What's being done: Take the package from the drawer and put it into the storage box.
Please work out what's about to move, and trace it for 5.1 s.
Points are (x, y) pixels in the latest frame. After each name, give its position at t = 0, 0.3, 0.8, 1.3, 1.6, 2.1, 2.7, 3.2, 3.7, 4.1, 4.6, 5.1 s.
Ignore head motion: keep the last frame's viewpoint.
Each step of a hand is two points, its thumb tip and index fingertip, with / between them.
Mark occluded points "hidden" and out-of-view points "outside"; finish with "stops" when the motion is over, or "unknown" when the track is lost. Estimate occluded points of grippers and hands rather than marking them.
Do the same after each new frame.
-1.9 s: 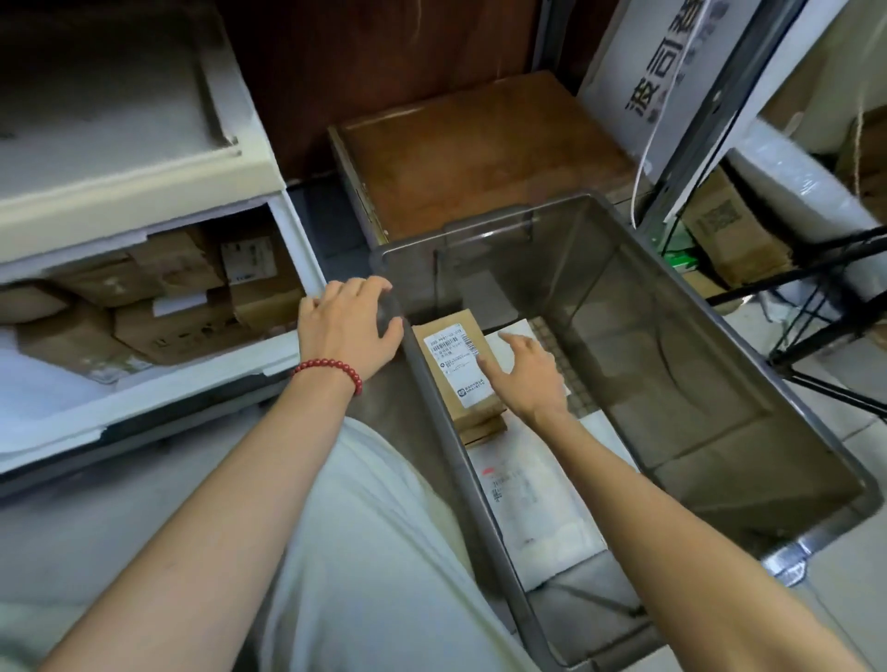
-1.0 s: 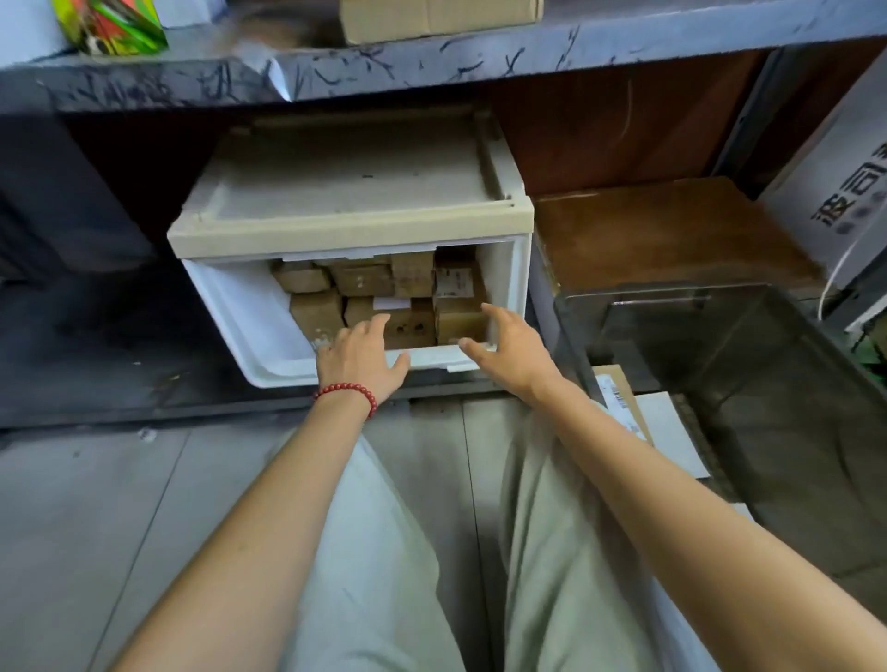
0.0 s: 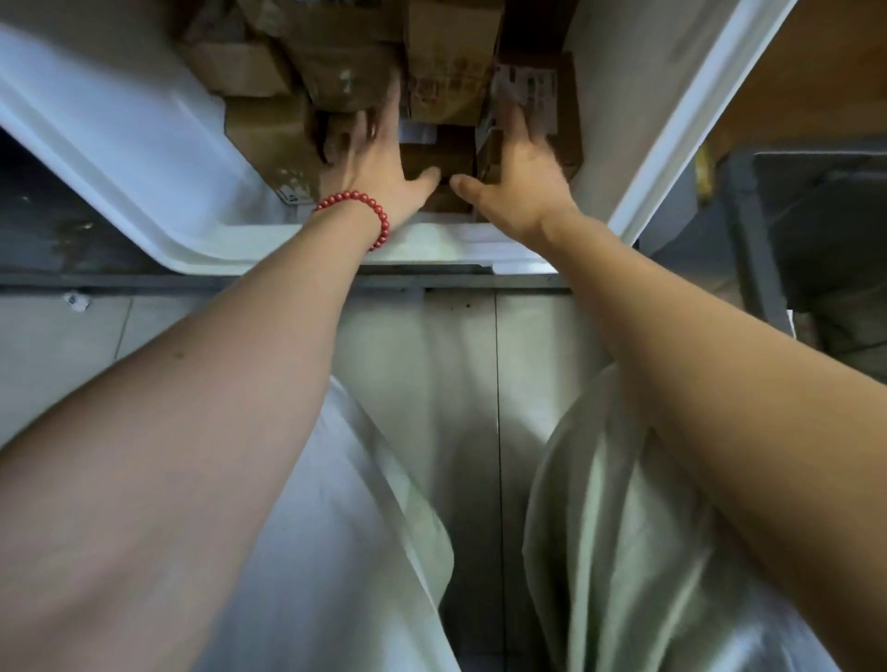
long cardboard box with red-printed tape: (450, 61) (450, 61) (452, 69) (460, 86) (478, 105) (462, 118) (445, 115) (472, 141) (488, 244) (368, 362) (314, 371) (306, 330)
cardboard box with white and blue label: (326, 21) (326, 21) (326, 21) (295, 38) (305, 37) (307, 44) (321, 37) (319, 39) (325, 46) stops
left hand: (435, 166)/(388, 70) (435, 146)/(394, 70) (442, 149)/(408, 114) (453, 152)/(367, 72) (475, 155)/(366, 57) (453, 85)/(383, 56) (408, 50)/(384, 69) (386, 41)/(324, 21) (388, 119)/(338, 72) (183, 140)/(199, 151) (122, 259)/(60, 170) (204, 380)/(63, 222)
right hand: (455, 173)/(507, 88) (445, 157)/(499, 72) (455, 179)/(489, 118) (453, 195)/(508, 99) (488, 205)/(518, 137) (514, 104)/(506, 133) (460, 123)/(453, 153) (492, 159)/(472, 208) (537, 262)/(512, 269) (564, 296)/(485, 315) (589, 203)/(501, 277) (606, 172)/(510, 264)

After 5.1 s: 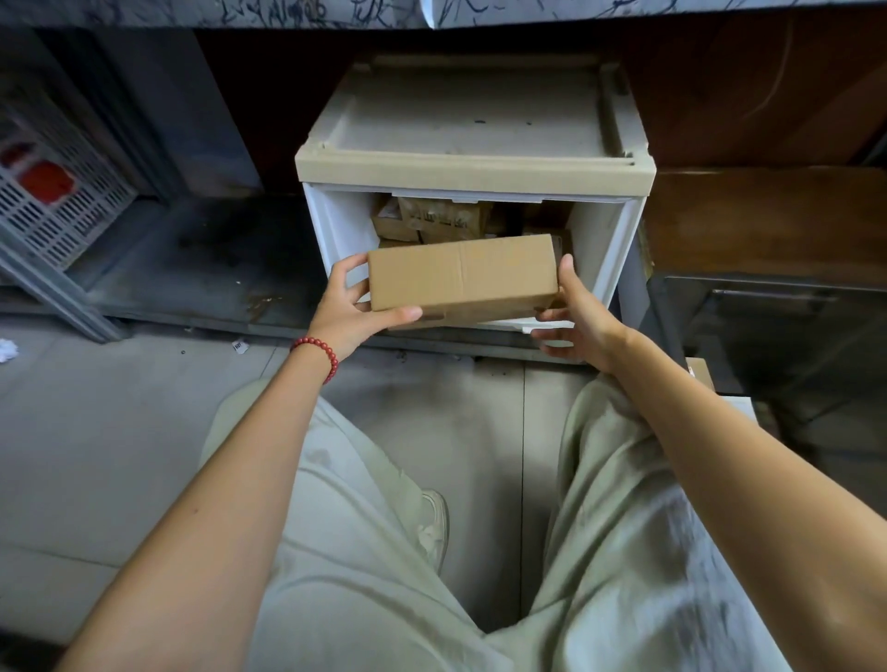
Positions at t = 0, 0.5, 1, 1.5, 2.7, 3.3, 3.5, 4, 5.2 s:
long cardboard box with red-printed tape: (464, 280) (467, 293) (571, 256) (862, 357) (749, 431) stops
left hand: (414, 309)/(373, 259) (402, 278)/(388, 283) (520, 234)/(503, 229) (838, 289)/(801, 249) (767, 358)/(758, 342) (731, 332)/(711, 309) (656, 304)/(639, 284) (491, 303)/(479, 278) (475, 270)/(472, 254)
right hand: (561, 257)/(528, 299) (553, 250)/(540, 276) (650, 237)/(631, 248) outside (790, 483)/(791, 481) (757, 378)/(767, 374) (719, 332)/(724, 333) (546, 310)/(570, 286) (511, 280)/(550, 261)

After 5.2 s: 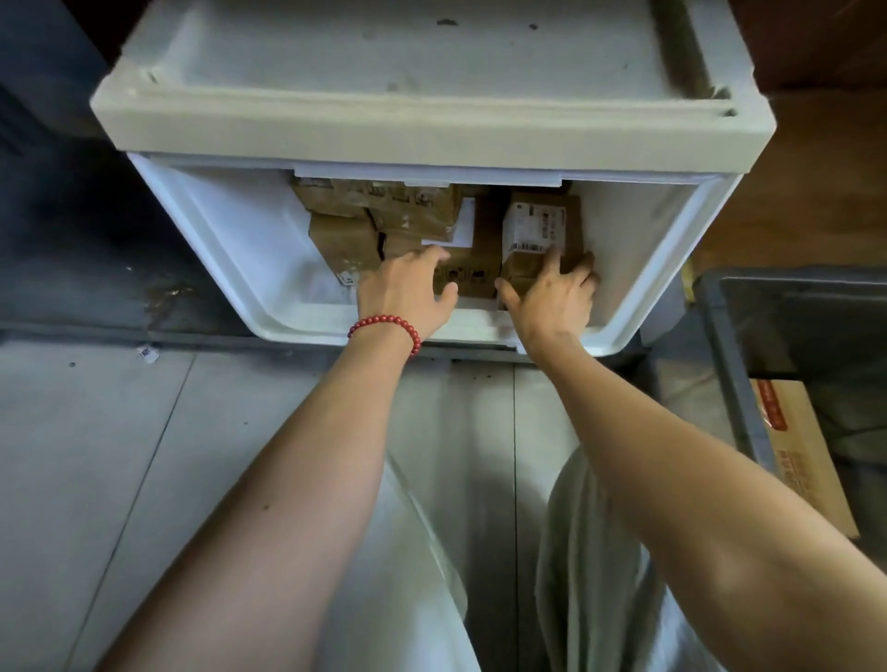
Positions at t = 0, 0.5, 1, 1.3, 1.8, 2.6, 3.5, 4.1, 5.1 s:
small cardboard box with wraparound white label: (538, 238) (542, 231) (518, 291) (482, 330) (491, 395) (489, 373) (553, 342) outside outside
left hand: (451, 274)/(445, 246) (436, 271)/(427, 241) (392, 305)/(381, 263) (423, 365)/(377, 273) (452, 445)/(395, 299) (434, 344)/(377, 340) (508, 428)/(434, 279) outside outside
right hand: (502, 278)/(557, 246) (507, 271)/(571, 237) (510, 326)/(577, 255) (501, 391)/(580, 270) (553, 380)/(625, 299) (552, 366)/(557, 327) (661, 295)/(605, 338) outside outside

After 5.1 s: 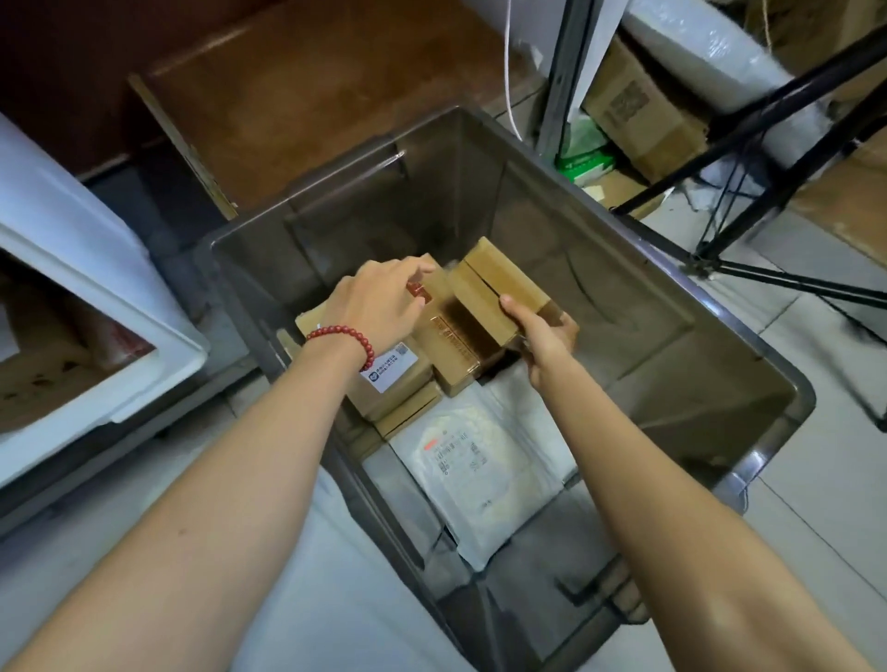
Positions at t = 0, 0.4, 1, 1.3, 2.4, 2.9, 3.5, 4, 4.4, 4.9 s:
small cardboard box with wraparound white label: (503, 291) (496, 285) (454, 264) (464, 246) (374, 292) (323, 310) (301, 320) stops
left hand: (424, 292)/(429, 261) (416, 258)/(420, 223) (376, 262)/(376, 227) (370, 263)/(365, 223) (333, 252)/(321, 219) (283, 267)/(273, 237) outside outside outside outside
right hand: (500, 296)/(546, 312) (503, 284)/(512, 311) (449, 261)/(471, 293) (463, 242)/(462, 279) (385, 293)/(406, 305) (311, 323)/(359, 307) (104, 354)/(155, 287) outside/(4, 398) (21, 412)/(58, 343) (71, 375)/(136, 346)

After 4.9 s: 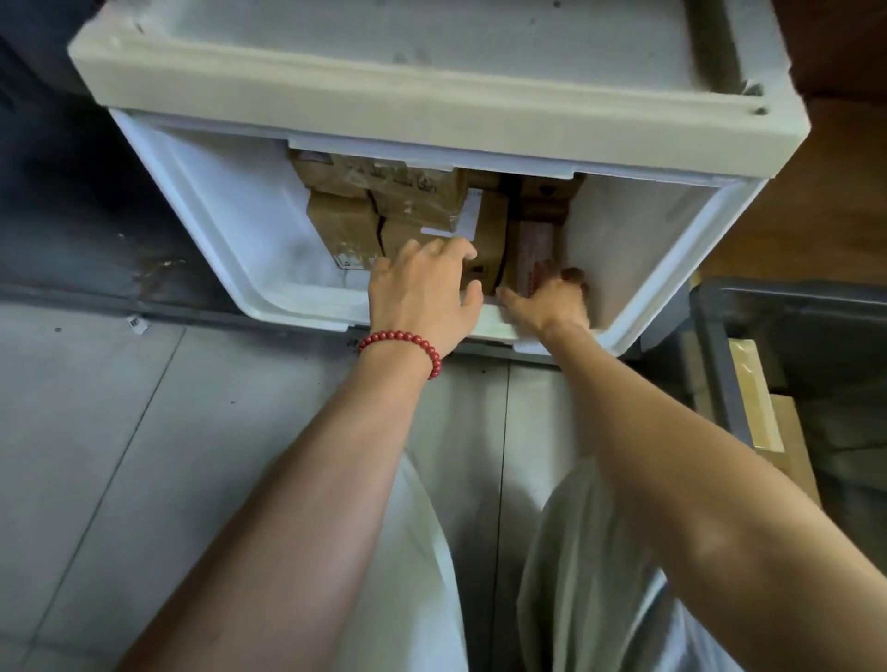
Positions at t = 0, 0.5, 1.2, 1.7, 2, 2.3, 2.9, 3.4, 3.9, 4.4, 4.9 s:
small cardboard box with white and red tape: (534, 258) (535, 248) (505, 261) (466, 353) (519, 416) (498, 405) (500, 382) (681, 406) outside outside (814, 636)
left hand: (475, 272)/(470, 243) (468, 260)/(463, 231) (408, 304)/(407, 259) (404, 419)/(393, 277) (429, 446)/(408, 335) (426, 410)/(360, 326) (439, 426)/(369, 276) (649, 414)/(572, 267) outside outside outside
right hand: (500, 286)/(538, 294) (503, 274)/(552, 250) (492, 303)/(554, 241) (536, 373)/(576, 339) (661, 350)/(578, 371) (676, 360)/(576, 368) (604, 399)/(545, 371) (704, 461)/(812, 303) outside outside (822, 618)/(799, 628)

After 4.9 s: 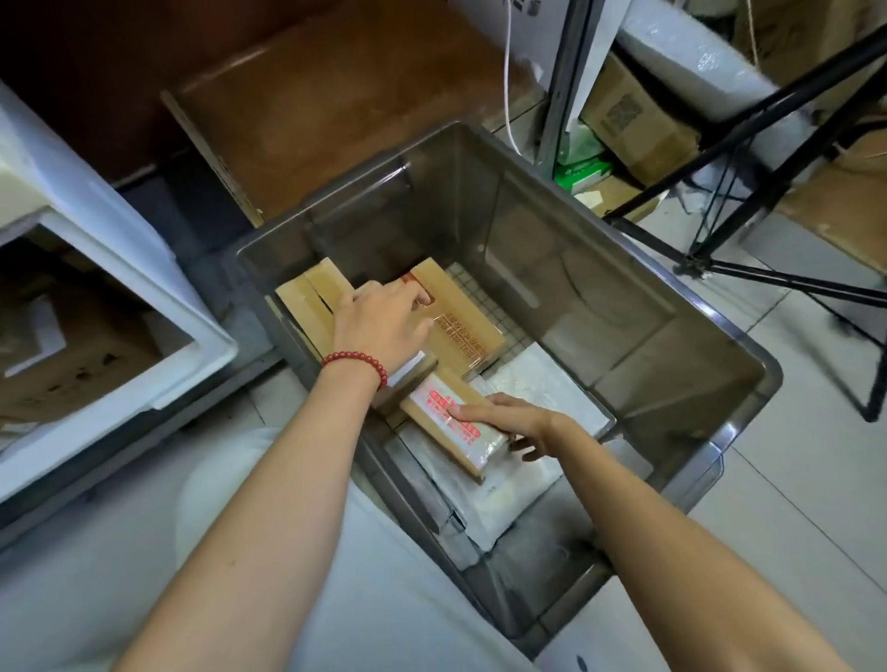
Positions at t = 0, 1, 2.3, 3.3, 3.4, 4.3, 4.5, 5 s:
small cardboard box with white and red tape: (455, 423) (438, 457) hidden hidden hidden hidden hidden hidden
left hand: (433, 309)/(426, 291) (274, 308)/(252, 287) outside outside outside outside outside outside
right hand: (453, 407)/(467, 418) (372, 357)/(393, 335) (3, 450)/(8, 363) outside outside outside/(11, 409) outside/(28, 411) outside

